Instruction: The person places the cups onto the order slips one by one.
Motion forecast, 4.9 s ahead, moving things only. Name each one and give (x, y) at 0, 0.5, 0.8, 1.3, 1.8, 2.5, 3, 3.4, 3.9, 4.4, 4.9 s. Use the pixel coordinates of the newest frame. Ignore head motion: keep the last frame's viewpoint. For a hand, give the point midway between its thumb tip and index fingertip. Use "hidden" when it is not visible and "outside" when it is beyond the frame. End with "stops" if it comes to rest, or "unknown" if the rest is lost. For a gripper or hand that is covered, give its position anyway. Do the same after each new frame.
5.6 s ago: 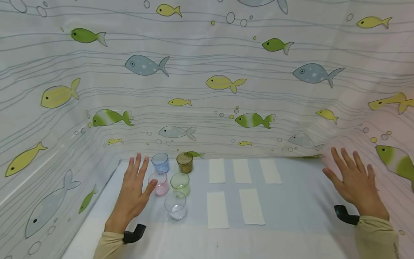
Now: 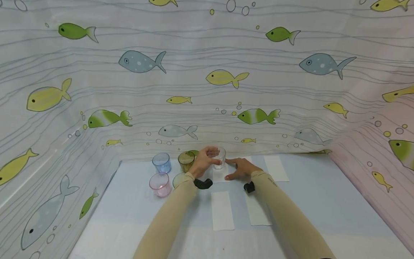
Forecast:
left hand: (216, 156) (218, 159) (218, 159) (218, 160) (217, 161) (217, 161) (217, 162) (215, 160) (207, 156) (193, 166) (184, 175)

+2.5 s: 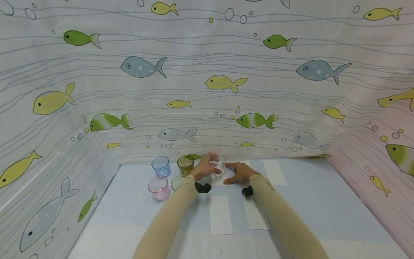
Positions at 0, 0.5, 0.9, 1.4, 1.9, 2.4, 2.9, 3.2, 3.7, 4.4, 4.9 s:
light green cup: (176, 183) (176, 183) (176, 183) (176, 183) (176, 183) (176, 183) (176, 183) (176, 183) (176, 183) (176, 192) (176, 193)
left hand: (216, 164) (216, 165) (214, 163) (206, 159) (192, 169) (183, 178) (183, 180) (182, 181) (180, 182) (183, 187) (182, 187)

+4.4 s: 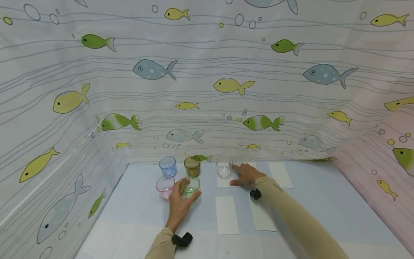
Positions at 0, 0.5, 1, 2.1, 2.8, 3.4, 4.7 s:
light green cup: (191, 187) (191, 188) (191, 188) (191, 188) (193, 188) (207, 170) (255, 161)
left hand: (190, 187) (190, 187) (190, 187) (190, 188) (193, 187) (208, 171) (254, 159)
right hand: (228, 176) (231, 173) (253, 169) (253, 174) stops

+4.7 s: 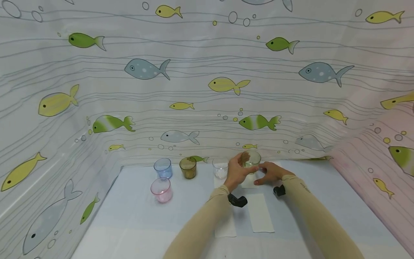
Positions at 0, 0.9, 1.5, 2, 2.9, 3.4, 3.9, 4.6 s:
left hand: (250, 160) (248, 165) (246, 166) (246, 166) (236, 167) (202, 168) (161, 174) (146, 184)

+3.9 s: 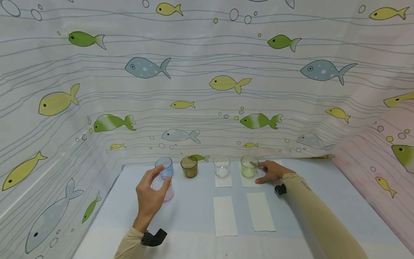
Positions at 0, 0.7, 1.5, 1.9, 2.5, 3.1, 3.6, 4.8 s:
left hand: (162, 173) (148, 184) (157, 187) (161, 187) (161, 187) (161, 189) stops
right hand: (253, 175) (253, 174) (253, 175) (253, 175) (255, 171) (280, 174) (279, 175) (280, 177)

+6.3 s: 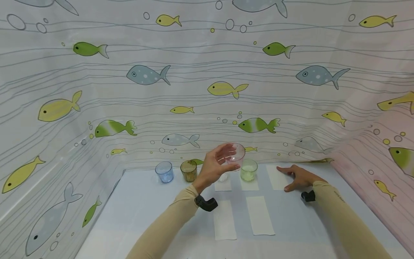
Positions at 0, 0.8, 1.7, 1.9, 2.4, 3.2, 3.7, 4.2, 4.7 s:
pink cup: (234, 155) (273, 165) (281, 171) stops
left hand: (232, 155) (272, 162) (282, 168) (281, 168) (280, 170) (279, 169) (284, 161) (257, 157) (195, 160)

